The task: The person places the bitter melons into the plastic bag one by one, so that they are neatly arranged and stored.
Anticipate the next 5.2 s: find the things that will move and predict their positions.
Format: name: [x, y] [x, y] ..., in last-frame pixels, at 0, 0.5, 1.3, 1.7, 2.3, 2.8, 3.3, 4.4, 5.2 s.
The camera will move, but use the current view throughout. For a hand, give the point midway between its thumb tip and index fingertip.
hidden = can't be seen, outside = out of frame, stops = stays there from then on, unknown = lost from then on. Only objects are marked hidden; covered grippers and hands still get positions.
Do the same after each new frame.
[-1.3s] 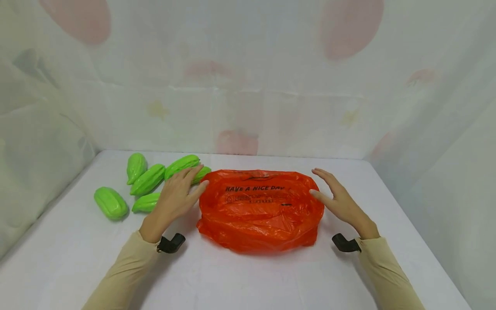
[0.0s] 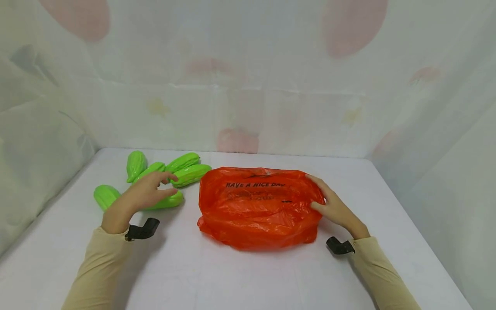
green bitter melon: [160, 201] [159, 204] [163, 202] [166, 195] [175, 191] [184, 189] [197, 190] [223, 192] [252, 188]
left hand: [171, 188] [162, 203] [165, 197] [167, 189] [170, 176] [178, 175] [190, 175] [216, 179] [246, 175]

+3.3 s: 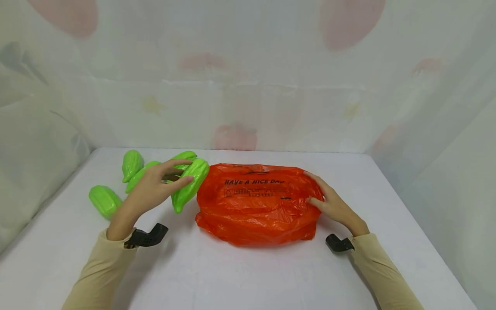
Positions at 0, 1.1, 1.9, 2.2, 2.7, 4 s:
green bitter melon: [190, 183] [215, 185] [244, 182] [252, 185] [263, 187] [287, 197]
left hand: [186, 171] [212, 174] [242, 171] [250, 173] [260, 177] [285, 188]

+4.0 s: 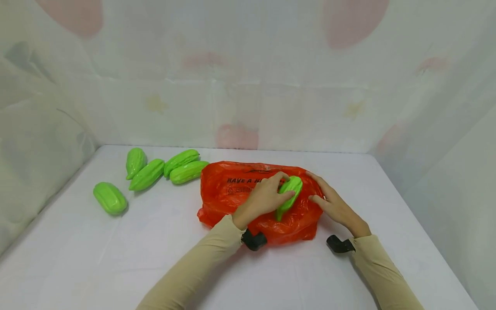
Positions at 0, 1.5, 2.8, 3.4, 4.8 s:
left hand: [287, 187] [287, 202] [286, 200] [277, 195] [241, 167]

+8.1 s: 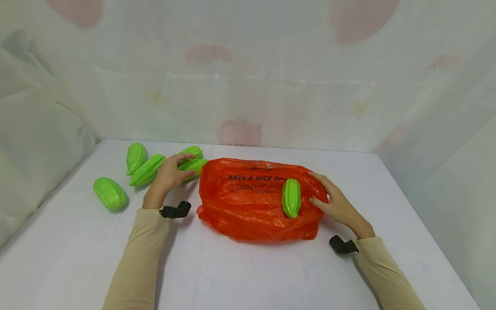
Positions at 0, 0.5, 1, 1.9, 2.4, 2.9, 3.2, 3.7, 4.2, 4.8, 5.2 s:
green bitter melon: [191, 168] [191, 167] [191, 170] [191, 171] [193, 168] [194, 161] [196, 157] [202, 153] [213, 154] [227, 160] [237, 165]
left hand: [189, 163] [188, 164] [189, 168] [191, 168] [190, 164] [190, 156] [193, 153] [199, 149] [212, 151] [226, 157] [236, 163]

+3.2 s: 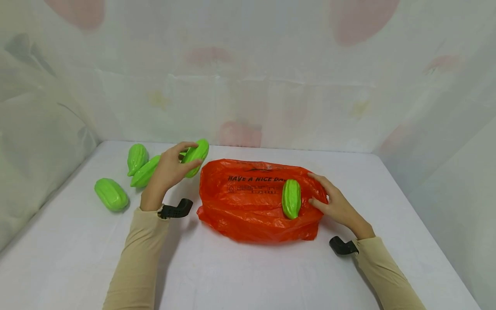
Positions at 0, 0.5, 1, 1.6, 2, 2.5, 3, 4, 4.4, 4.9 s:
green bitter melon: [196, 158] [201, 154] [213, 155] [227, 161] [236, 166] [244, 172] [252, 179] [262, 187] [264, 191] [266, 199]
left hand: [193, 154] [199, 150] [212, 152] [226, 158] [236, 164] [244, 171] [252, 177] [261, 187] [264, 192] [267, 198]

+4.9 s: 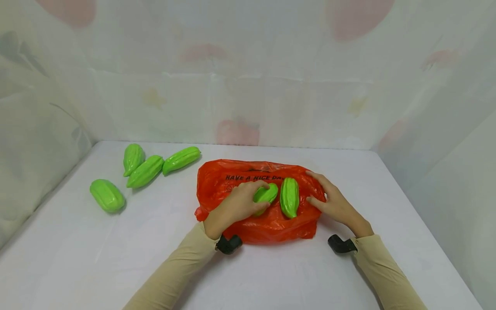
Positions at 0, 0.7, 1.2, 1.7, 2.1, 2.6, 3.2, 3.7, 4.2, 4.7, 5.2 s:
green bitter melon: [264, 198] [267, 199] [274, 198] stops
left hand: [265, 197] [266, 196] [268, 198] [267, 203] [267, 201] [264, 200] [260, 191] [248, 177] [241, 169] [233, 164] [225, 162]

